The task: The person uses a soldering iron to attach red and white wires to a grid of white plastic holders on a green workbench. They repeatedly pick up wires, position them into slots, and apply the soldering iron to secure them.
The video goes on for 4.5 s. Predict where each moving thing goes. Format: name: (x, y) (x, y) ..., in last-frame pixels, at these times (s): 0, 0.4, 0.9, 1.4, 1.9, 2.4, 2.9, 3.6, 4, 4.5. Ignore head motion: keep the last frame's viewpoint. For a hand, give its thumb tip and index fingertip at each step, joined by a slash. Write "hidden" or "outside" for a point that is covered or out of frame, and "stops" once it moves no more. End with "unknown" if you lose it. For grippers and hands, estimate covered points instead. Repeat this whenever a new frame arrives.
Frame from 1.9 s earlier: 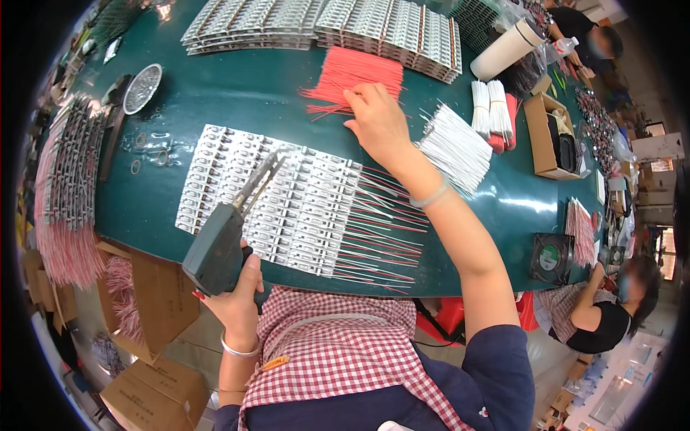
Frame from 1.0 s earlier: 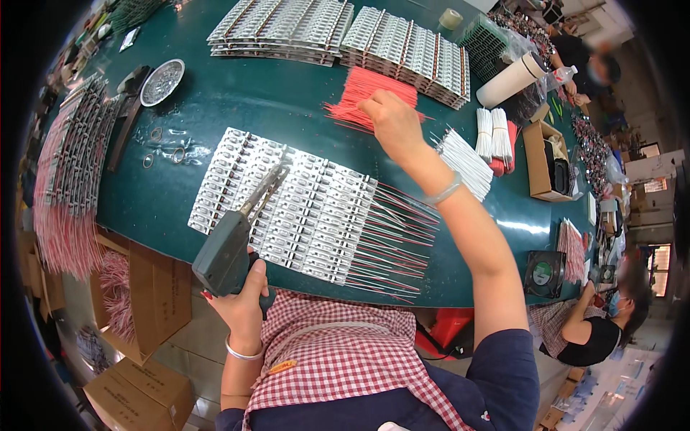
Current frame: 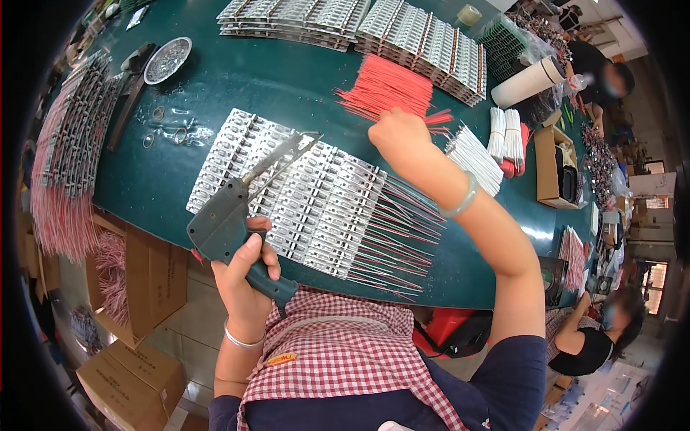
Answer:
dark green soldering gun: (224, 219) (260, 216) (291, 215) (301, 214) (285, 218) (246, 211) (282, 226) (279, 231) (278, 238) (290, 240)
bunch of red wires: (437, 119) (353, 160) (351, 164) (348, 165) (348, 165) (350, 164) (343, 173) (343, 172) (345, 172) (340, 180)
left hand: (256, 237)/(248, 213) (291, 238)/(275, 213) (310, 235)/(299, 226) (311, 230)/(303, 226) (306, 238)/(295, 224) (271, 230)/(264, 210) (305, 246)/(296, 236) (302, 253)/(290, 239) (303, 259)/(293, 251) (305, 258)/(297, 247)
right hand: (389, 143)/(385, 139) (368, 166)/(357, 158) (370, 171)/(357, 160) (366, 175)/(357, 162) (365, 174)/(356, 163) (366, 177)/(359, 163) (359, 184)/(354, 169) (358, 183)/(352, 169) (359, 184)/(355, 168) (357, 192)/(352, 175)

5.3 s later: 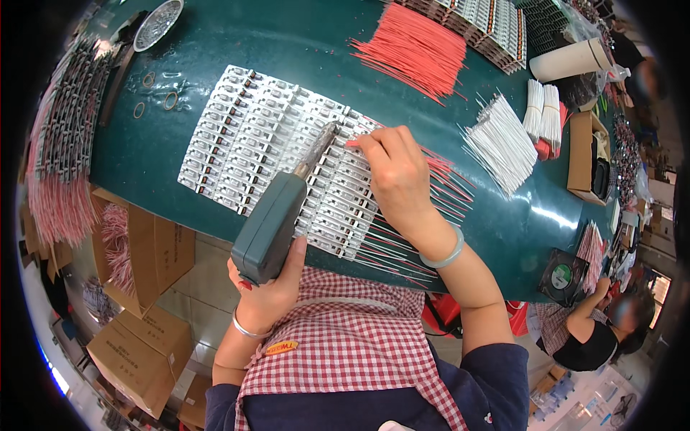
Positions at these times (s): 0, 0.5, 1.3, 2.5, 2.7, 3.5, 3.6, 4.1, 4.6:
dark green soldering gun: (272, 221) (284, 226) (273, 233) (278, 237) (275, 240) (283, 245) (284, 243) (271, 251) (273, 255)
bunch of red wires: (353, 143) (350, 152) (350, 153) (346, 158) (346, 158) (342, 168) (344, 168) (342, 168) (338, 178)
left hand: (300, 240)/(293, 233) (304, 246)/(294, 235) (299, 249)/(291, 239) (297, 257)/(289, 249) (297, 257)/(289, 249) (298, 263)/(289, 252) (299, 263)/(290, 252) (292, 268)/(285, 256) (292, 272)/(285, 261)
right hand: (371, 157)/(366, 140) (369, 169)/(363, 152) (368, 168)/(363, 152) (366, 172)/(360, 159) (366, 172)/(360, 159) (363, 185)/(356, 166) (363, 185)/(356, 166) (361, 183)/(356, 167) (358, 193)/(351, 177)

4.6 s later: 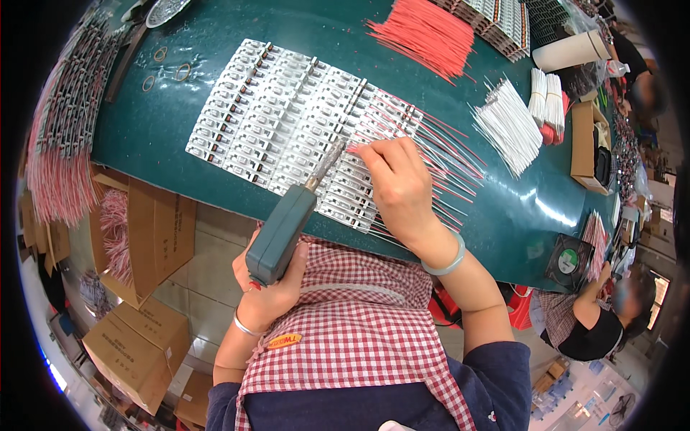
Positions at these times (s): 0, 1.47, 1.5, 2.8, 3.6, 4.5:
dark green soldering gun: (282, 228) (281, 236) (282, 236) (284, 228) (287, 226) (271, 246)
bunch of red wires: (353, 150) (350, 158) (350, 158) (352, 151) (352, 151) (346, 162)
left hand: (301, 248)/(295, 235) (299, 255)/(291, 239) (299, 254)/(291, 238) (300, 246)/(294, 233) (302, 245)/(294, 230) (293, 263)/(284, 246)
right hand: (372, 166)/(366, 149) (367, 173)/(361, 158) (367, 173)/(361, 158) (369, 164)/(365, 149) (365, 163)/(363, 149) (366, 177)/(356, 163)

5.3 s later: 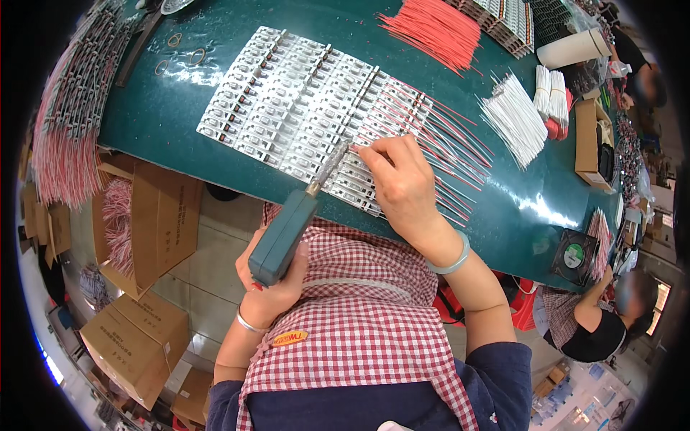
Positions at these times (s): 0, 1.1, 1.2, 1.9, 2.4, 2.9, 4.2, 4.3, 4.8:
dark green soldering gun: (285, 232) (284, 239) (280, 241) (271, 248) (280, 245) (268, 250) (245, 233) (245, 233) (233, 236)
bunch of red wires: (356, 149) (353, 156) (353, 156) (353, 163) (349, 161) (348, 160) hidden hidden hidden
bunch of red wires: hidden hidden hidden hidden hidden hidden (402, 45) (414, 50) (418, 68)
left hand: (301, 249)/(295, 235) (299, 255)/(291, 240) (298, 256)/(290, 241) (294, 264)/(286, 252) (296, 262)/(289, 247) (293, 264)/(285, 251) (274, 247)/(258, 224) (272, 245)/(255, 224) (266, 256)/(243, 229)
right hand: (371, 162)/(368, 151) (369, 172)/(362, 158) (369, 174)/(362, 158) (366, 177)/(358, 166) (365, 178)/(357, 164) (364, 179)/(357, 163) (422, 50)/(420, 41) (433, 46)/(433, 45) (429, 67)/(423, 65)

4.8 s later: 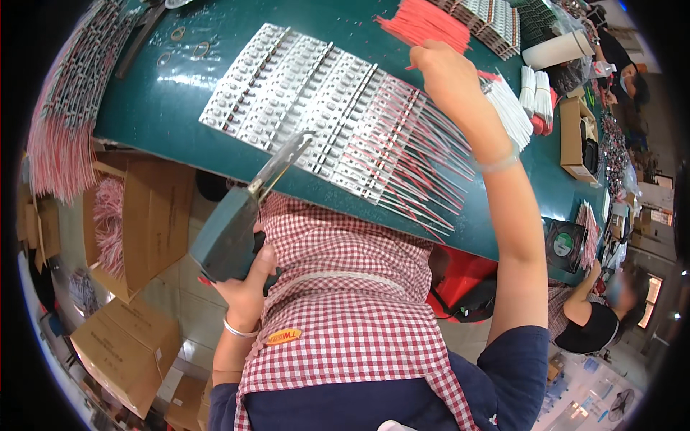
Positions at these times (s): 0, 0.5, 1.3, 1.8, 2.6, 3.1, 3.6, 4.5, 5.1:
dark green soldering gun: (231, 230) (246, 247) (274, 249) (263, 256) (268, 257) (257, 260) (231, 236) (233, 203) (232, 199)
bunch of red wires: (411, 68) (346, 169) (341, 168) (341, 168) (335, 176) (335, 172) (384, 94) hidden hidden
left hand: (264, 249)/(241, 222) (274, 262)/(262, 243) (290, 263)/(281, 249) (284, 267)/(274, 249) (283, 268)/(276, 253) (280, 270)/(269, 253) (265, 246)/(250, 225) (261, 217)/(244, 189) (266, 214)/(244, 185)
right hand: (421, 67)/(415, 65) (357, 178)/(354, 170) (355, 177)/(352, 171) (355, 177)/(351, 169) (351, 183)/(344, 175) (350, 182)/(348, 177) (397, 100)/(394, 99) (482, 123)/(487, 116) (495, 116)/(492, 108)

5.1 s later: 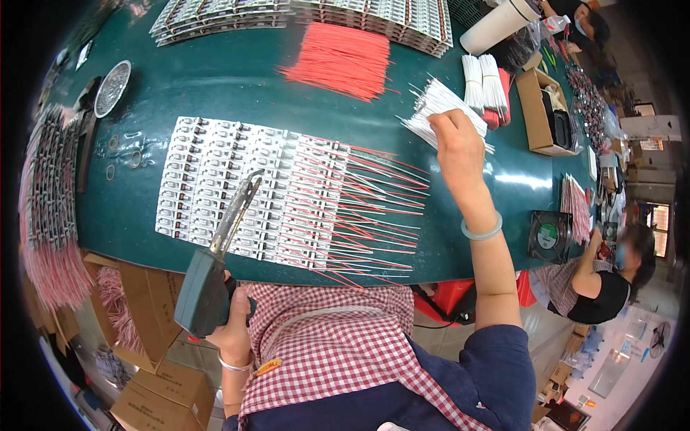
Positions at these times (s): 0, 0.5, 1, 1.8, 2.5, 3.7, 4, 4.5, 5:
dark green soldering gun: (205, 287) (202, 287) (169, 252) (213, 209) (206, 217) (211, 217) (216, 218) (201, 235) (203, 236)
bunch of white wires: (428, 122) (423, 96) (366, 121) (267, 135) (264, 135) (264, 139) (263, 140) (262, 141) (262, 149)
left hand: (236, 290)/(211, 272) (233, 289)/(210, 272) (206, 262)/(181, 239) (234, 226)/(224, 218) (230, 229)/(218, 221) (231, 230)/(219, 223) (234, 233)/(220, 224) (228, 245)/(214, 237) (227, 246)/(214, 239)
right hand: (438, 128)/(432, 121) (381, 122)/(375, 121) (302, 127)/(287, 122) (290, 145)/(273, 133) (287, 142)/(272, 131) (287, 150)/(273, 137) (286, 147)/(271, 138) (287, 150)/(272, 139) (287, 158)/(269, 143)

